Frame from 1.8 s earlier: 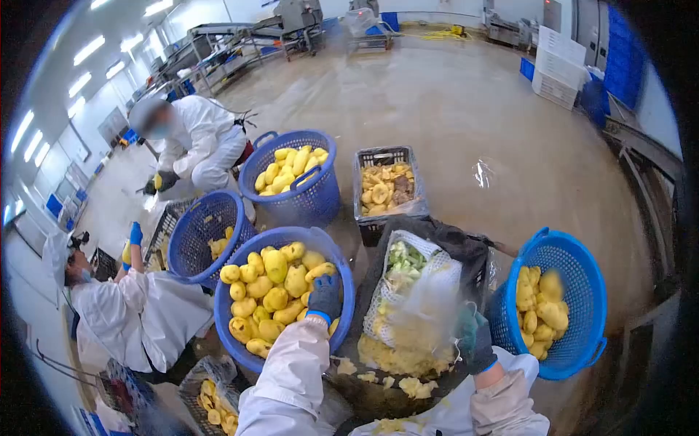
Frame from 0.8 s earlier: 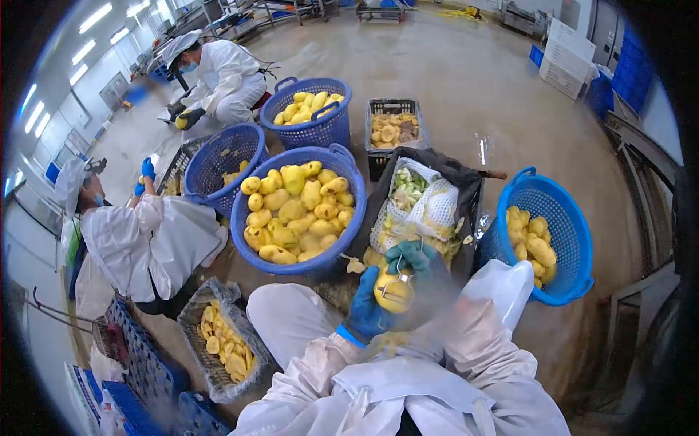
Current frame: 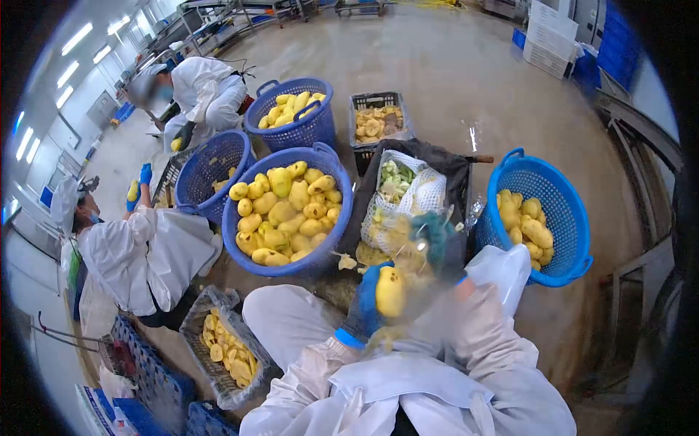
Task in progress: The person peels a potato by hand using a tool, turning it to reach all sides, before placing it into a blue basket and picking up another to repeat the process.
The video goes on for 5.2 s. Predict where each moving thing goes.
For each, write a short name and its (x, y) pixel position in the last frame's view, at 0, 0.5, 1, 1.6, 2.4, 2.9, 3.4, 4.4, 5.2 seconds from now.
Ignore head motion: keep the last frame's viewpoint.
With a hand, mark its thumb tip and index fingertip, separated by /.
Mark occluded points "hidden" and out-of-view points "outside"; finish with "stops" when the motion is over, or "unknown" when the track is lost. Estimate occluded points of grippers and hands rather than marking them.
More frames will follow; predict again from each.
yellow potato: (390, 291) (388, 290) (392, 289) (382, 283) (380, 271) (377, 276) (383, 282) (388, 282) (384, 277)
metal peeler: (415, 251) (426, 247) (394, 270) (428, 245) (418, 252) (437, 238) (424, 239) (398, 265) (441, 237)
left hand: (378, 277)/(391, 269) (373, 273)/(387, 262) (386, 276)/(389, 261) (365, 264)/(385, 262) (356, 254)/(389, 249) (356, 258)/(384, 257) (366, 265)/(384, 261) (365, 261)/(393, 261) (365, 261)/(387, 260)
right hand: (421, 226)/(410, 230) (435, 228)/(423, 231) (412, 234)/(400, 240) (441, 218)/(430, 220) (439, 222)/(425, 225) (437, 219)/(431, 223) (427, 223)/(416, 222) (417, 231)/(405, 230) (449, 217)/(438, 218)

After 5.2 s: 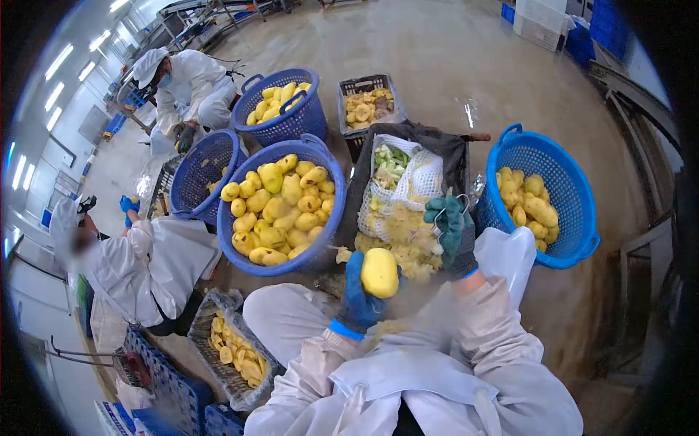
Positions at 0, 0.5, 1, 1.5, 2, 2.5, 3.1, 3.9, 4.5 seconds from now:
yellow potato: (380, 272) (392, 284) (382, 276) (382, 271) (382, 271) (389, 273) (379, 268) (383, 272) (390, 282)
metal peeler: (438, 227) (390, 263) (400, 250) (421, 230) (422, 231) (416, 232) (428, 237) stops
left hand: (358, 257)/(382, 253) (384, 270)/(395, 257) (361, 261)/(389, 256) (364, 260)/(385, 254) (364, 263)/(384, 254) (406, 290)/(384, 257) (359, 259)/(379, 250) (364, 259)/(384, 254) (373, 271)/(390, 256)
right hand: (445, 204)/(433, 206) (395, 229)/(386, 235) (421, 221)/(406, 226) (425, 216)/(411, 217) (423, 220)/(416, 215) (432, 213)/(420, 215) (427, 223)/(421, 222) (432, 215)/(418, 220) (442, 205)/(424, 211)

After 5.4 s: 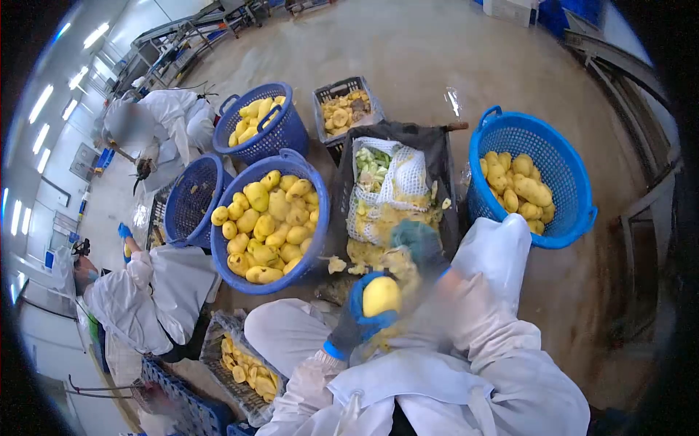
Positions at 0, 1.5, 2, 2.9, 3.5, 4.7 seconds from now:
yellow potato: (381, 298) (367, 289) (377, 283) (365, 278) (351, 285) (369, 285)
metal peeler: (398, 257) (404, 252) (392, 259) (410, 246) (412, 224) (408, 229)
left hand: (394, 315)/(376, 276) (351, 287)/(370, 271) (359, 275)/(374, 265) (346, 273)/(372, 263) (326, 280)/(364, 267) (361, 285)/(373, 267)
right hand: (397, 242)/(390, 239) (406, 233)/(396, 231) (397, 238)/(386, 241) (404, 227)/(400, 216) (416, 202)/(410, 200) (414, 208)/(399, 214)

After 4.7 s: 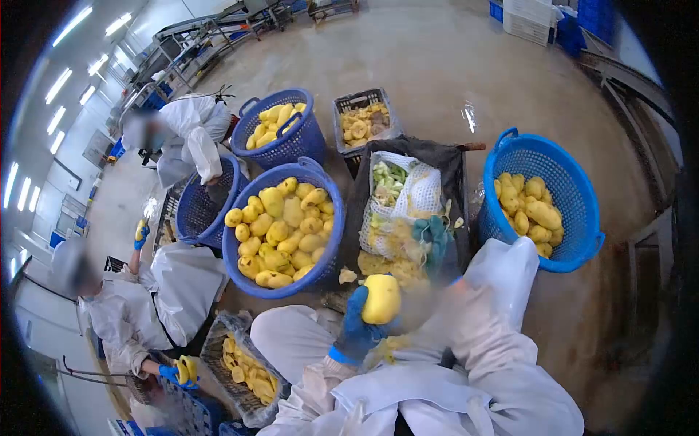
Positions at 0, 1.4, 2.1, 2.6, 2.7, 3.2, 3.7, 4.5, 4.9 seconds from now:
yellow potato: (380, 299) (373, 296) (374, 297) (380, 301) (387, 301) (383, 292) (374, 288) (383, 291) (384, 284)
metal peeler: (421, 246) (428, 243) (407, 258) (412, 255) (390, 279) (402, 270) (428, 248) (428, 249) (398, 280)
left hand: (372, 298)/(384, 281) (351, 287)/(378, 277) (360, 293)/(377, 278) (390, 311)/(370, 283) (389, 312)/(374, 285) (368, 283)/(378, 272) (378, 280)/(369, 270) (369, 277)/(378, 273) (369, 276)/(377, 271)
right hand: (429, 226)/(414, 231) (434, 219)/(427, 220) (411, 238)/(402, 245) (416, 232)/(407, 233) (404, 239)/(394, 239) (411, 246)/(400, 251) (435, 229)/(420, 234) (433, 234)/(422, 237) (420, 249)/(411, 254)

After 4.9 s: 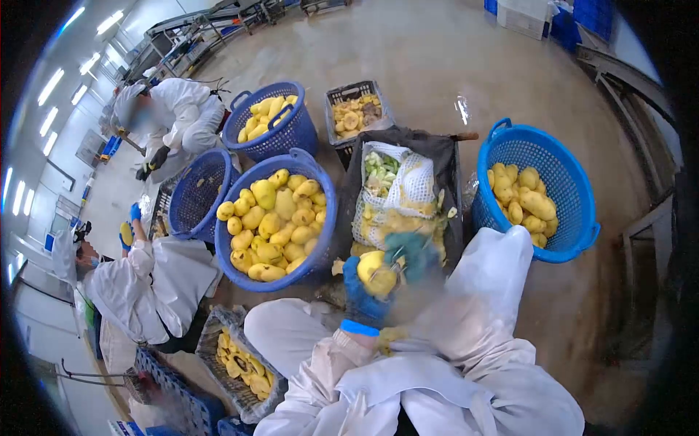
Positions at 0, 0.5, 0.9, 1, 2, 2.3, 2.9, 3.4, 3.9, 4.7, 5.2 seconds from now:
metal peeler: (391, 269) (403, 254) (416, 235) (415, 238) (413, 245) (425, 234) (399, 253) (398, 250) (416, 216) (421, 208) (422, 210)
left hand: (361, 266)/(369, 261) (346, 258)/(363, 253) (349, 256)/(368, 250) (352, 255)/(371, 249) (358, 253)/(377, 248) (368, 260)/(379, 251) (404, 275)/(382, 258) (378, 269)/(375, 252) (389, 275)/(375, 247) (263, 215)/(264, 208) (284, 252)/(268, 236)
right hand: (413, 237)/(404, 242) (422, 223)/(410, 223) (431, 211)/(418, 216) (430, 213)/(416, 218) (428, 223)/(412, 227) (434, 214)/(416, 219) (426, 213)/(413, 220) (424, 209)/(409, 215) (421, 189)/(415, 190) (422, 170)/(417, 185) (422, 170)/(418, 184)

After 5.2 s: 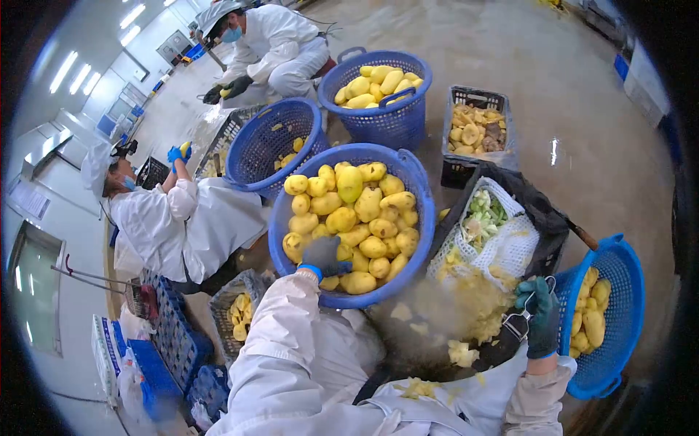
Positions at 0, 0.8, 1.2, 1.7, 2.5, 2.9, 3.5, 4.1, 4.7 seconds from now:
metal peeler: (518, 320) (605, 224) (573, 241) (498, 272) hidden hidden (234, 332) hidden hidden
yellow potato: (330, 266) (413, 285) (397, 265) (328, 281) (208, 382) (210, 383) (208, 388) (215, 387) (217, 383)
wooden-handled knife: (581, 234) (581, 234) (572, 226) (468, 286) (225, 349) (207, 385) (228, 344) (216, 381) (210, 393)
left hand: (348, 267)/(337, 238) (418, 304)/(417, 269) (411, 284)/(393, 246) (346, 303)/(328, 257) (216, 389)/(209, 369) (221, 389)/(208, 373) (219, 394)/(206, 377) (227, 394)/(214, 378) (228, 390)/(217, 377)
right hand: (542, 280)/(529, 289) (597, 237)/(603, 217) (580, 237)/(583, 229) (493, 275)/(486, 249) (243, 351)/(231, 347) (223, 381)/(206, 378) (241, 343)/(233, 341) (232, 375)/(217, 371) (222, 383)/(208, 384)

